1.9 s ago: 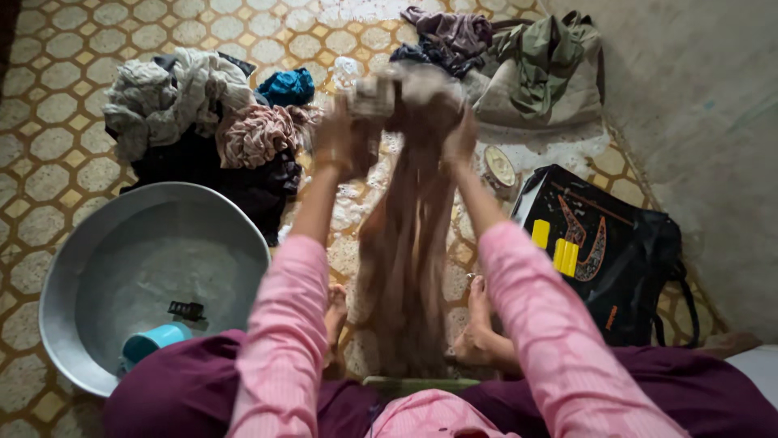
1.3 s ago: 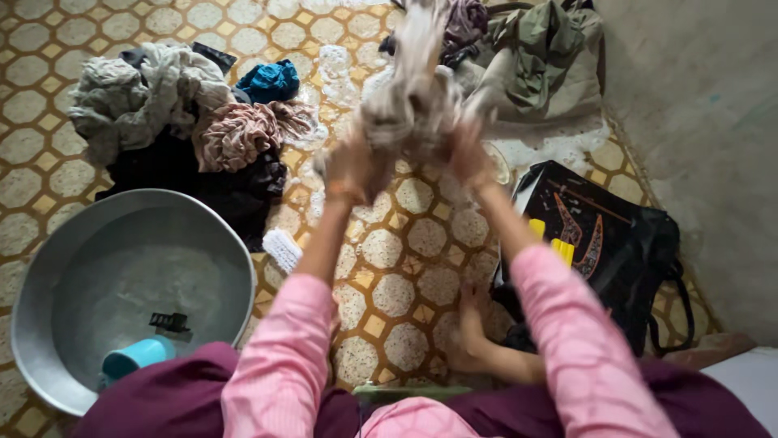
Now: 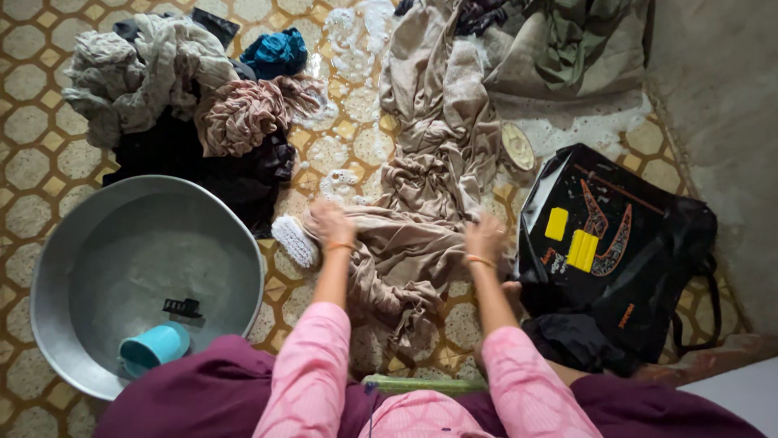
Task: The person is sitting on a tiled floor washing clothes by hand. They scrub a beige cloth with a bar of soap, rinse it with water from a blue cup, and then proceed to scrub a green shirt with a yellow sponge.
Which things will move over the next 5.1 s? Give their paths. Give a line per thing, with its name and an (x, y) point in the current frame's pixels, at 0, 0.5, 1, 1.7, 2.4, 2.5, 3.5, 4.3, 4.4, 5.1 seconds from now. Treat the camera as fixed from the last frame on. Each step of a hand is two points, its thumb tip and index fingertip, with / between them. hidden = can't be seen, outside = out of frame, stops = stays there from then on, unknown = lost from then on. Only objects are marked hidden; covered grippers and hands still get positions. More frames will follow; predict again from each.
beige cloth: (425, 183) (424, 171) (427, 157) (422, 161) (408, 163) (406, 163) (416, 130) (412, 126) (414, 119) (408, 106)
left hand: (342, 215)/(337, 204) (404, 187)/(404, 181) (388, 91)/(378, 87) (394, 141)/(390, 139) (389, 232)/(363, 204) (391, 218)/(371, 187) (403, 203)/(396, 192) (390, 190)/(377, 176) (393, 165)/(388, 150) (393, 148)/(385, 124)
right hand: (467, 222)/(481, 211) (419, 231)/(436, 210) (420, 223)/(438, 205) (426, 212)/(441, 194) (401, 236)/(434, 206) (412, 218)/(440, 193) (422, 203)/(420, 195) (427, 165)/(425, 152) (412, 159)/(424, 137) (433, 127)/(458, 117)

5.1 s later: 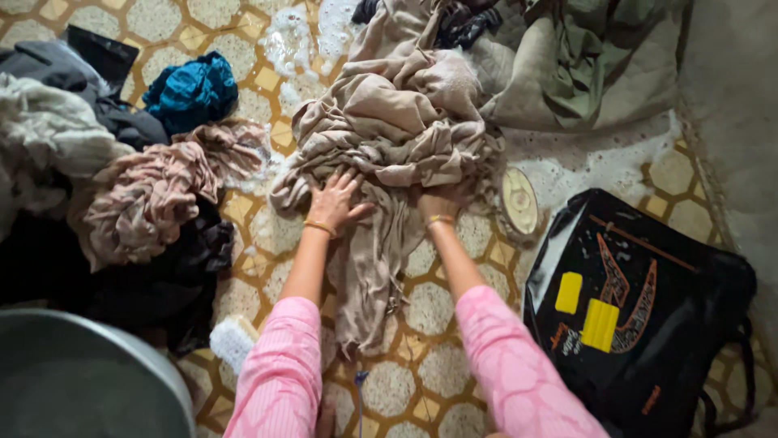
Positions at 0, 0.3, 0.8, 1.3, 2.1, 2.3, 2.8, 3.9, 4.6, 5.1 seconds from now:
beige cloth: (389, 152) (393, 129) (393, 117) (389, 158) (396, 202) (396, 194) (387, 197) (394, 182) stops
left hand: (372, 209)/(360, 176) (362, 182)/(356, 152) (394, 304)/(387, 274) (410, 324)/(405, 316) (349, 295)/(345, 294) (345, 287)/(326, 279) (296, 314)/(293, 315) (361, 325)/(347, 300) stops
right hand: (420, 176)/(450, 160) (432, 122)/(453, 105) (394, 286)/(400, 259) (415, 277)/(392, 293) (437, 327)/(445, 306) (411, 345)/(412, 313) (412, 339)/(428, 308) (443, 243)/(464, 218) (429, 275)/(454, 252) (407, 244)/(430, 231)

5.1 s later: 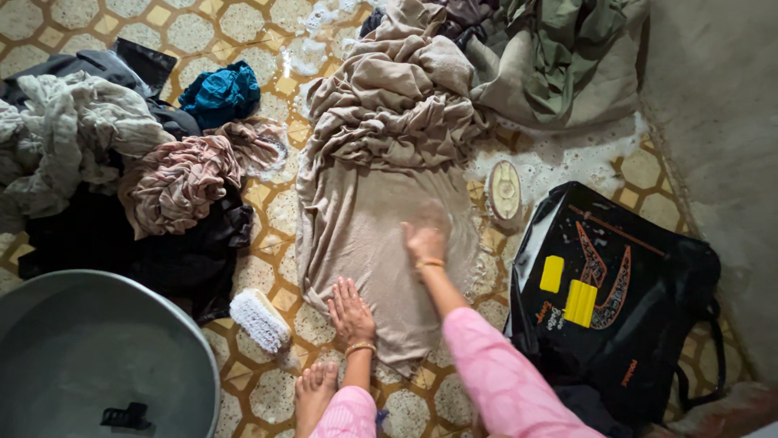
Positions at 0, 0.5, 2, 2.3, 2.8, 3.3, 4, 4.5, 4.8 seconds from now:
left hand: (361, 301)/(348, 280) (361, 301)/(349, 281) (391, 293)/(374, 269) (399, 246)/(389, 221) (352, 238)/(334, 221) (303, 232)/(274, 219) (289, 220)/(290, 218) (415, 284)/(406, 258) (333, 235)/(309, 220)
right hand: (404, 228)/(426, 217) (370, 247)/(391, 220) (423, 258)/(445, 241) (434, 261)/(452, 242) stops

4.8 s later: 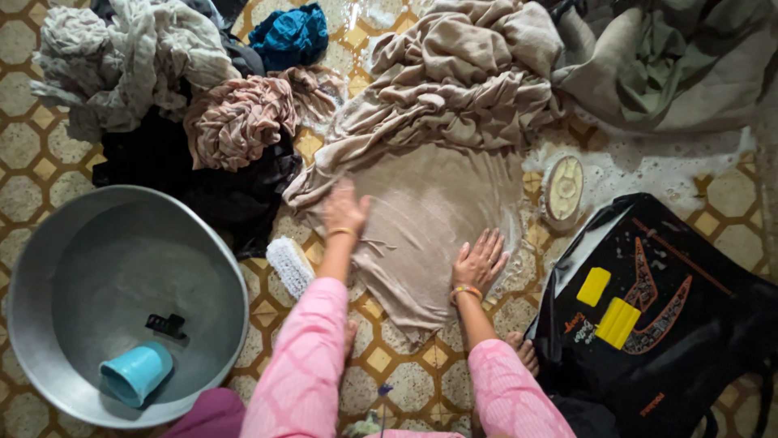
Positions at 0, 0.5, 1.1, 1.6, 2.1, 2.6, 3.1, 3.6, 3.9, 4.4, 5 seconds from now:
beige cloth: (432, 146) (432, 143) (439, 155) (431, 145) (448, 124) (462, 90) (446, 97) (436, 91) (439, 91) (431, 100) (438, 124)
oval cream soap bar: (564, 189) (564, 189) (564, 189) (564, 189) (564, 189) (564, 189) (564, 189) (568, 166) (450, 201) (455, 225) (455, 225)
left hand: (369, 200)/(349, 180) (358, 208)/(333, 189) (382, 222)/(354, 199) (425, 233)/(412, 202) (432, 116)/(412, 93) (437, 87)/(419, 60) (423, 273)/(416, 245) (426, 279)/(413, 247) (430, 279)/(419, 251) (373, 249)/(378, 255) (417, 292)/(400, 292)
right hand: (466, 245)/(489, 229) (369, 212)/(372, 188) (458, 263)/(481, 244) (429, 240)/(452, 219) (482, 120)/(493, 110) (487, 95)/(502, 97) (427, 279)/(434, 254) (537, 171)/(578, 149) (458, 215)/(460, 186) (419, 294)/(424, 290) (424, 310)/(424, 305)

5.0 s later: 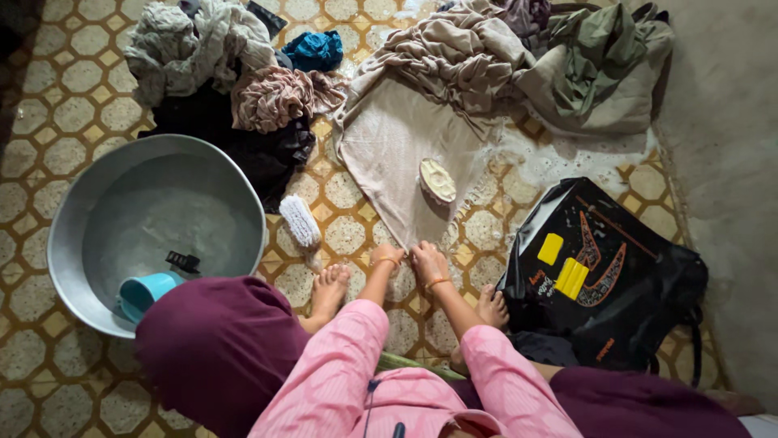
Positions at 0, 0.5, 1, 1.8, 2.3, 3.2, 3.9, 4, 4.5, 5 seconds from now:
beige cloth: (423, 107) (425, 95) (425, 88) (431, 99) (431, 106) (432, 91) (417, 102) (413, 100) (422, 104) (436, 91)
oval cream soap bar: (438, 181) (438, 181) (438, 181) (438, 181) (432, 159) (407, 208) (426, 105) (425, 96) (411, 101) (377, 91)
left hand: (407, 248)/(392, 253) (391, 188)/(408, 190) (398, 177)/(414, 178) (367, 194)/(362, 190) (411, 251)/(415, 246) (421, 284)/(441, 262) (431, 290)/(449, 256) (433, 289)/(450, 254) (440, 289)/(455, 256) (449, 286)/(455, 257)
right hand: (414, 257)/(414, 253) (431, 207)/(433, 205) (435, 206)/(435, 206) (426, 228)/(428, 235) (416, 181)/(422, 152) (413, 202)/(409, 194) (420, 134)/(414, 117) (418, 125)/(413, 104) (396, 125)/(404, 103) (367, 123)/(364, 104)

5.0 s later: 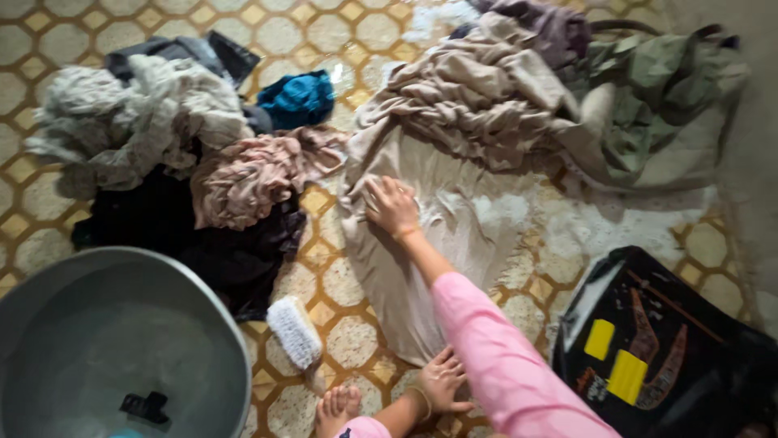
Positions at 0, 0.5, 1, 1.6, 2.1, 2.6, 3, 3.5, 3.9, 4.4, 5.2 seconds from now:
beige cloth: (444, 158) (436, 165) (438, 151) (444, 189) (443, 186) (437, 184) (453, 191) (447, 164) (449, 182) (434, 192) (443, 175)
oval cream soap bar: (379, 192) (346, 244) (484, 241) (507, 219) (435, 214) (379, 263) (423, 339) (507, 206) (460, 294) (515, 215) (534, 213)
left hand: (470, 409)/(474, 364) (469, 404)/(465, 372) (443, 249)/(444, 248) (428, 409)/(418, 396) (437, 415)/(426, 404) (443, 410)/(430, 402) (444, 410)/(437, 402) (469, 305)/(482, 290) (455, 358)/(456, 348) (438, 422)/(426, 405) (496, 301)/(497, 289)
right hand: (365, 218)/(362, 197) (340, 263)/(337, 239) (465, 239)/(484, 222) (470, 230)/(479, 211) (417, 226)/(418, 205) (369, 271)/(371, 261) (410, 328)/(408, 318) (485, 207)/(501, 183) (442, 300)/(445, 276) (482, 225)/(489, 205) (509, 212)/(524, 193)

